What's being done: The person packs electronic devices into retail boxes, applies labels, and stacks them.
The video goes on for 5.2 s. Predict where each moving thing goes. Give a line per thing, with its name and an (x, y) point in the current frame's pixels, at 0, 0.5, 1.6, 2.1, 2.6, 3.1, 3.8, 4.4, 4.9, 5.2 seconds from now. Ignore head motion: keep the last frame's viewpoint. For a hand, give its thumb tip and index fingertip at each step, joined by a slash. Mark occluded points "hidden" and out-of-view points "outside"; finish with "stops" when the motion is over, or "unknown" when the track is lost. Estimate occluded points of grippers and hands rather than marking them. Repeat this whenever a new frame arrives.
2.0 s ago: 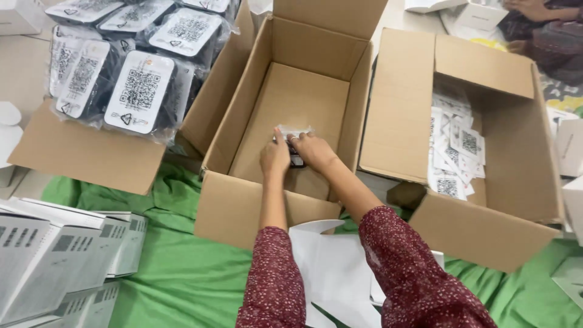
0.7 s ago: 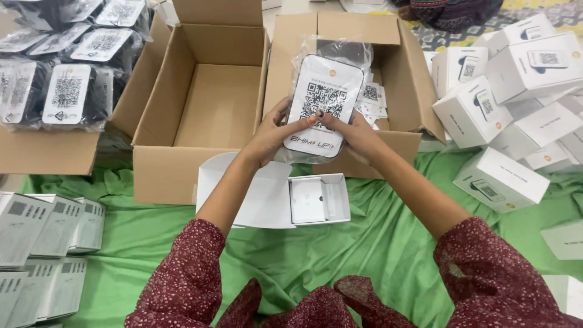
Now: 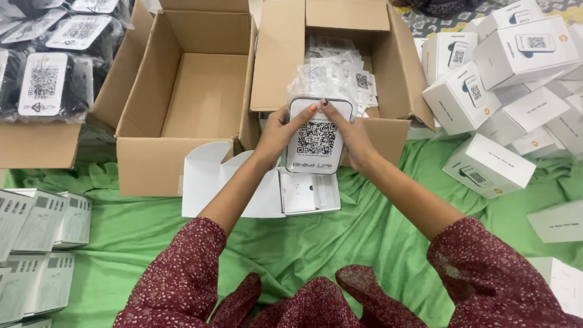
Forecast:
plastic-wrapped QR payment device: (317, 135) (316, 153) (310, 171) (325, 166) (322, 170) (320, 196) (309, 175) (308, 189) stops
left hand: (311, 110)/(315, 111) (318, 142)/(307, 119) (313, 155)/(302, 134) (297, 120)/(282, 109) (311, 169)/(298, 151) (320, 201)/(313, 146) (300, 173)/(286, 164) (287, 194)/(278, 193) (287, 197)/(281, 189) (285, 201)/(275, 188)
right hand: (328, 105)/(320, 107) (333, 119)/(323, 125) (302, 163)/(303, 126) (324, 162)/(328, 145) (330, 156)/(330, 149) (314, 193)/(319, 148) (326, 172)/(335, 164) (327, 191)/(328, 182) (332, 190)/(332, 182) (336, 190)/(333, 186)

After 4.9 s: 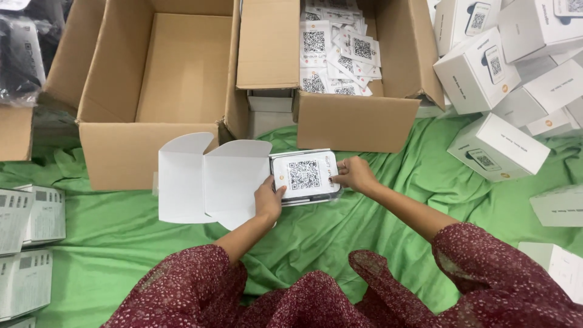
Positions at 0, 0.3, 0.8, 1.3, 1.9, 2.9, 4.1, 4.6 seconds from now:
plastic-wrapped QR payment device: (305, 175) (305, 178) (303, 179) (298, 183) (298, 184) (298, 173) (298, 171) (315, 173)
left hand: (283, 186)/(275, 177) (281, 191)/(269, 177) (291, 209)/(290, 167) (292, 216)/(289, 166) (293, 214)/(289, 167) (274, 200)/(295, 163) (282, 181)/(286, 165) (334, 94)/(333, 82)
right hand: (332, 179)/(331, 168) (336, 178)/(333, 172) (325, 186)/(333, 156) (301, 210)/(297, 168) (303, 212)/(301, 169) (305, 204)/(304, 157) (309, 183)/(309, 152) (346, 91)/(352, 66)

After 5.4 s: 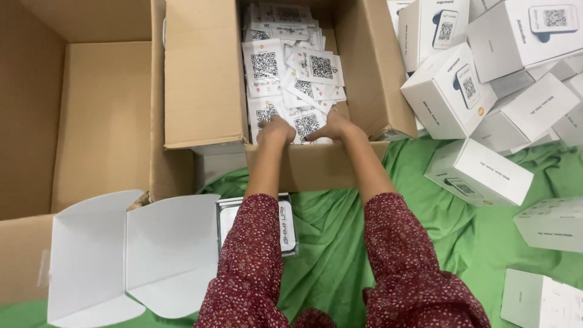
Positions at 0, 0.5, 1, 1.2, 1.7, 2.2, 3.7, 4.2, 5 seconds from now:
white Jio retail box: (214, 241) (214, 241) (214, 241) (214, 241) (214, 241) (214, 241) (229, 213) (226, 221) (262, 202)
white QR code card: (307, 126) (312, 130) (315, 127) (314, 128) (316, 103) (329, 75) (274, 184) (271, 190) hidden
left hand: (288, 132)/(274, 121) (299, 144)/(289, 137) (307, 137)/(309, 113) (311, 142)/(318, 117) (306, 107)/(304, 89) (282, 106)/(264, 77) (234, 181)/(235, 169) (184, 148)/(175, 143) (235, 225)/(236, 166)
right hand: (309, 143)/(323, 119) (315, 149)/(330, 126) (315, 146)/(312, 120) (315, 147)/(311, 124) (322, 115)/(320, 106) (348, 77)/(345, 73) (295, 202)/(319, 177) (297, 206)/(280, 190) (302, 222)/(302, 217)

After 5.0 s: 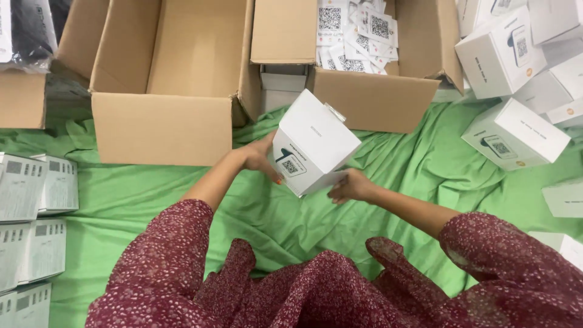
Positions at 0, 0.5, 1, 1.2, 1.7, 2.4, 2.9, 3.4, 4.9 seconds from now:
white Jio retail box: (312, 146) (311, 147) (315, 147) (314, 149) (314, 151) (316, 149) (315, 156) (312, 158) (309, 161)
left hand: (275, 180)/(281, 131) (284, 176)/(288, 140) (290, 175)/(288, 143) (291, 172)/(288, 144) (292, 165)/(287, 146) (299, 161)/(295, 120) (308, 140)/(294, 129) (309, 142)/(293, 132) (306, 146)/(293, 137)
right hand: (332, 191)/(332, 188) (329, 175)/(329, 166) (329, 173)/(336, 164) (328, 171)/(342, 154) (343, 162)/(345, 157) (344, 148)/(360, 147) (318, 162)/(332, 155) (322, 162)/(330, 154) (320, 159)/(337, 141)

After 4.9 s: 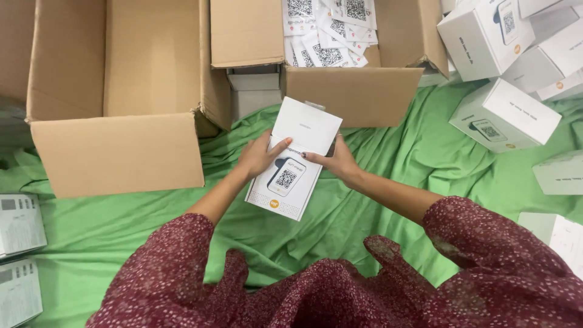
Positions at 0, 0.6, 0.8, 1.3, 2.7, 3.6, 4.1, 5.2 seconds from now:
white Jio retail box: (294, 159) (287, 170) (288, 167) (290, 168) (283, 157) (287, 159) (280, 163) (286, 154)
left hand: (290, 142)/(275, 133) (263, 166)/(252, 146) (267, 161)/(255, 140) (257, 140)/(266, 139) (248, 142)/(252, 133) (281, 159)/(280, 136) (287, 186)/(274, 139) (284, 175)/(274, 130)
right hand: (307, 155)/(323, 132) (303, 159)/(317, 120) (308, 145)/(317, 121) (306, 165)/(320, 130) (303, 160)/(314, 124) (307, 142)/(305, 135) (282, 171)/(279, 140) (289, 172)/(286, 128)

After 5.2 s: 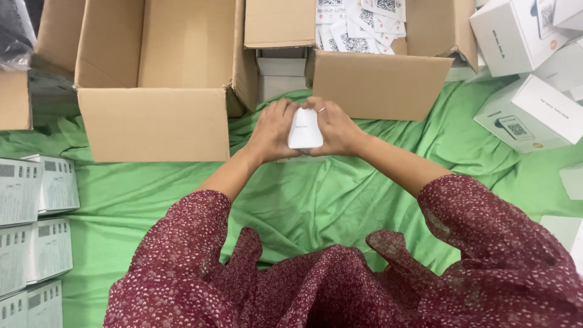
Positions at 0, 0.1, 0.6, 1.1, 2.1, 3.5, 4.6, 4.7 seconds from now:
white Jio retail box: (305, 130) (304, 127) (302, 89) (255, 40) outside outside outside outside
left hand: (301, 151)/(296, 105) (300, 141)/(285, 99) (263, 81)/(263, 78) (160, 30)/(188, 22) unknown
right hand: (307, 148)/(308, 104) (309, 137)/(323, 89) (338, 97)/(324, 97) (327, 22)/(308, 16) outside outside (179, 19)/outside (237, 3)/outside

